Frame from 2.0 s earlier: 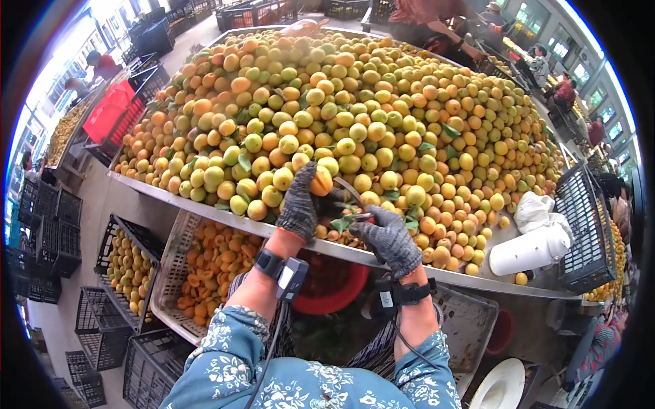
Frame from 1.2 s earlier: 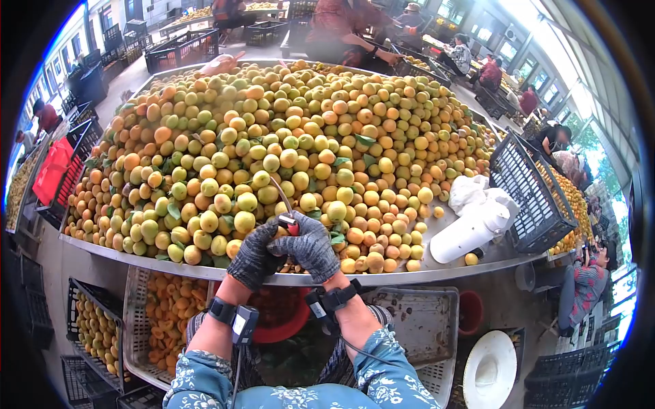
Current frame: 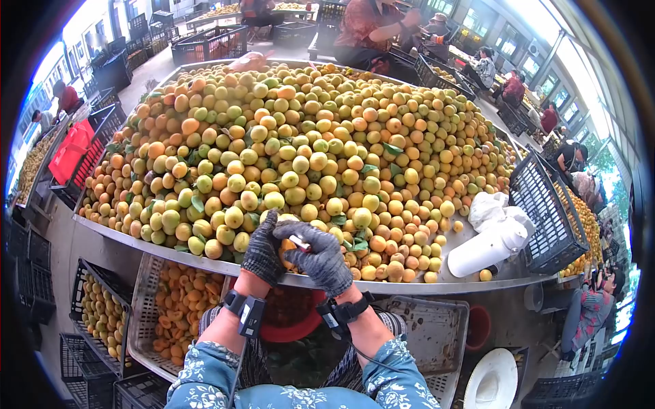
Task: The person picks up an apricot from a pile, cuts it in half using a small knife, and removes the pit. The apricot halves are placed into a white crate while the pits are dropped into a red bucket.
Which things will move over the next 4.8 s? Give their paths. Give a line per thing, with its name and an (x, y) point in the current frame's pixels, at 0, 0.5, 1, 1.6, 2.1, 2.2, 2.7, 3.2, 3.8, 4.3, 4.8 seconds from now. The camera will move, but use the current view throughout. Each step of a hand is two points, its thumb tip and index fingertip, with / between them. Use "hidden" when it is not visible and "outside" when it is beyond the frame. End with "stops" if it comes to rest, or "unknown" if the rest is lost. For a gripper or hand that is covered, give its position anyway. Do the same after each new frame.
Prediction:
small curved knife with red handle: (298, 241) (386, 214) (384, 215) (374, 206) (378, 209) (378, 210) (376, 209) (308, 236) (321, 234) (340, 217) (333, 214)
orange apricot: (288, 245) (310, 252) (317, 257) (318, 262) (319, 257) (318, 258) (306, 250) (292, 251) (227, 224) (157, 271) hidden
left hand: (267, 210)/(289, 216) (303, 233)/(319, 231) (317, 252)/(318, 238) (317, 249)/(323, 236) (319, 249)/(325, 236) (317, 242)/(328, 234) (296, 222)/(311, 229) (292, 244)/(292, 215) (205, 205)/(224, 204) (155, 242)/(155, 234) (221, 196)/(212, 186)
right hand: (288, 250)/(283, 231) (380, 203)/(365, 201) (355, 207)/(354, 204) (344, 200)/(344, 199) (364, 202)/(351, 206) (366, 203)/(351, 206) (349, 213)/(348, 209) (298, 244)/(299, 231) (305, 251)/(298, 245) (321, 226)/(317, 223) (314, 228)/(313, 222)

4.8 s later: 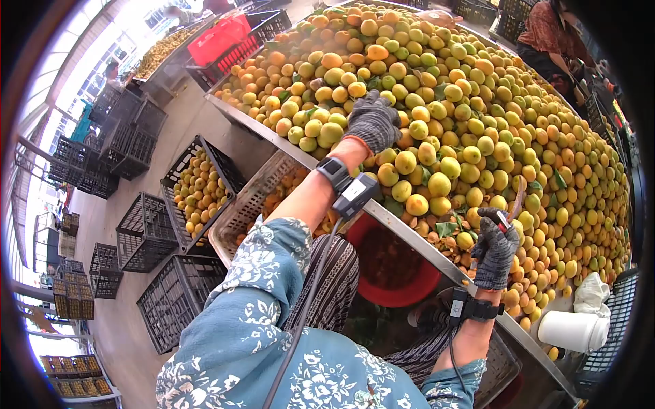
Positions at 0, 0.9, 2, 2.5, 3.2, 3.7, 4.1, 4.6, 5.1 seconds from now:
small curved knife with red handle: (508, 217) (507, 214) (469, 210) (465, 212) (465, 212) (470, 215) (471, 208) (464, 205) (456, 202)
yellow apricot: hidden (427, 129) (463, 183) (460, 183) (458, 181) (470, 193) (474, 195) (468, 190) (455, 188)
left hand: (399, 134)/(393, 121) (430, 149)/(424, 122) (463, 179)/(476, 171) (454, 172)/(466, 173) (449, 177)/(457, 172) (468, 185)/(471, 181) (477, 200)/(479, 196) (463, 176)/(469, 183) (454, 169)/(460, 180)
right hand: (485, 220)/(485, 213) (487, 217)/(486, 210) (466, 216)/(460, 213) (457, 220)/(455, 215) (457, 221)/(458, 213) (461, 221)/(459, 214) (463, 220)/(462, 212) (457, 215)/(457, 210) (447, 211)/(451, 203)

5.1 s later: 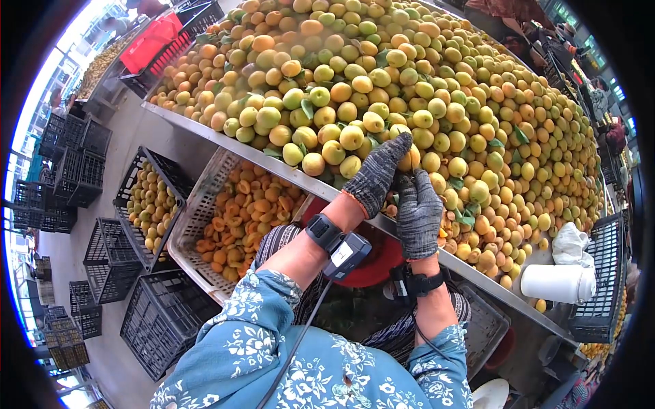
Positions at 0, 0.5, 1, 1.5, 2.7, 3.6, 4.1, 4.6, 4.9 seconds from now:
small curved knife with red handle: (411, 172) (447, 190) (468, 177) (483, 186) (529, 198) (507, 193) (523, 197) (450, 181) (444, 181)
yellow apricot: (407, 156) (392, 143) (431, 189) (433, 185) (442, 204) (436, 208) (435, 200) (424, 180) (425, 186)
left hand: (404, 137)/(413, 147) (382, 130)/(397, 134) (438, 180)/(443, 176) (431, 189)/(433, 179) (449, 227)/(455, 201) (442, 219)/(450, 203) (444, 220)/(446, 197) (434, 204)/(438, 169) (440, 213)/(438, 180)
right hand: (403, 182)/(406, 173) (438, 198)/(434, 197) (437, 197)/(437, 172) (461, 197)/(457, 180) (521, 182)/(506, 173) (503, 179)/(489, 173) (512, 183)/(501, 176) (433, 192)/(436, 177) (428, 195)/(435, 185)

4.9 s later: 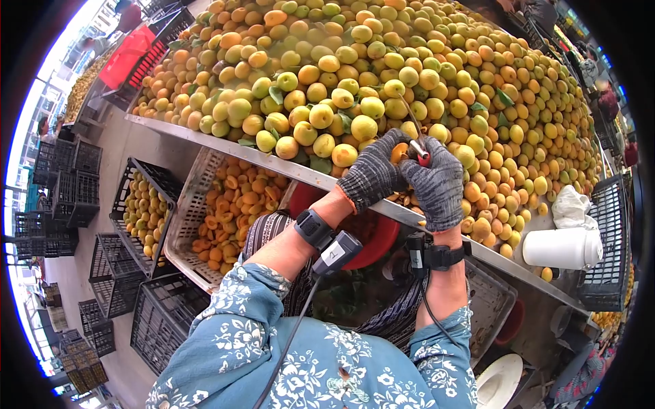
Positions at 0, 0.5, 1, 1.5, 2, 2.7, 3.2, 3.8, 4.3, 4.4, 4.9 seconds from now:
small curved knife with red handle: (419, 145) (461, 140) (428, 140) (425, 148) (428, 153) (449, 180) (447, 197) (435, 188) stops
yellow apricot: (400, 153) (396, 142) (396, 144) (385, 133) (357, 125) (356, 155) (349, 175) (346, 172) (343, 169) (344, 170) (347, 173)
left hand: (420, 180)/(413, 146) (412, 174)/(410, 130) (393, 157)/(400, 126) (400, 158)/(397, 118) (373, 143)/(371, 111) (361, 147)/(370, 127) (351, 155)/(359, 141) unknown
right hand: (403, 162)/(411, 151) (438, 150)/(435, 147) (412, 145)/(405, 151) (403, 159)/(406, 159) (404, 164)/(402, 163) (428, 184)/(424, 188) (424, 208)/(420, 215) (414, 204)/(407, 201) (416, 205)/(412, 205) stops

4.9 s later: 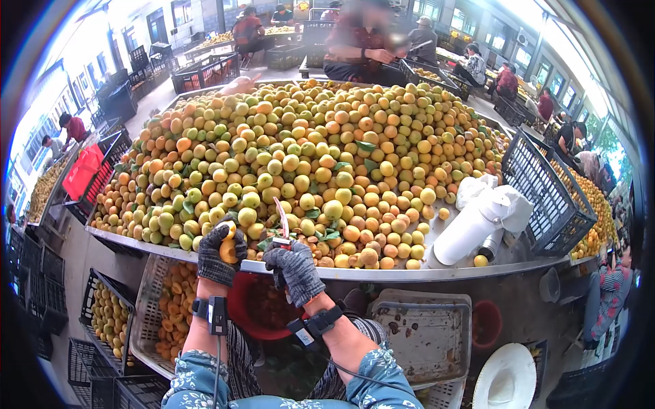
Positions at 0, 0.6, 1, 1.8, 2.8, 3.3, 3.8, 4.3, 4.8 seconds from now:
small curved knife with red handle: (283, 236) (252, 266) (240, 273) (240, 282) (302, 207) (310, 204) (289, 207) (284, 207) (278, 205)
yellow apricot: (228, 245) (210, 231) (209, 219) (209, 214) (159, 231) hidden hidden hidden hidden
orange blushed apricot: hidden hidden hidden hidden (175, 144) (175, 144) (175, 144) (181, 142) (193, 164)
left hand: (224, 227)/(231, 222) (206, 215)/(213, 208) (205, 204)/(212, 198) (207, 202)/(216, 194) (150, 214)/(157, 211) (155, 220)/(158, 218) (171, 158)/(166, 150) (186, 148)/(178, 136) (204, 175)/(203, 165)
right hand: (269, 251)/(269, 253) (248, 279)/(246, 279) (243, 284)/(237, 275) (244, 287)/(244, 289) (298, 202)/(293, 217) (301, 200)/(299, 214) (275, 207)/(280, 225) (272, 211)/(276, 226) (267, 209)/(271, 216)

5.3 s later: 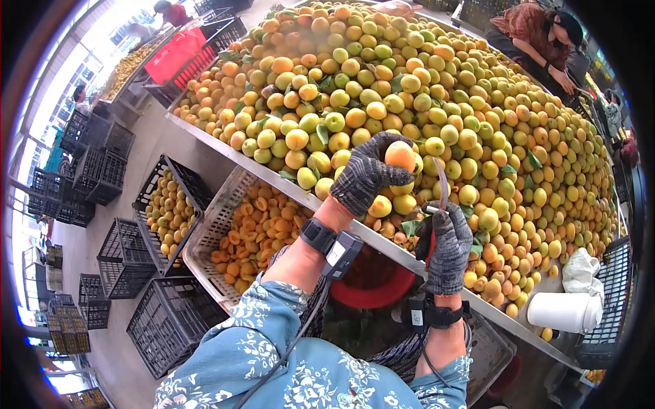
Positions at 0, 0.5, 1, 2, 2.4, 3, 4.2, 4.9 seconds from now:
orange blushed apricot: (400, 156) (407, 164) (421, 179) (433, 195) (435, 180) (443, 197) (430, 192) (420, 180)
left hand: (414, 177)/(410, 144) (423, 185)/(419, 152) (424, 184)/(430, 164) (428, 189)/(439, 179) (424, 185)/(436, 181) (440, 197)/(451, 193) (421, 173)/(434, 187) (410, 164)/(418, 176)
right hand: (439, 210)/(429, 209) (437, 207)/(427, 210) (436, 212)/(429, 215) (433, 215)/(435, 207) (433, 211)/(435, 203) (439, 217)/(437, 209) (426, 222)/(434, 214) (427, 220)/(421, 218)

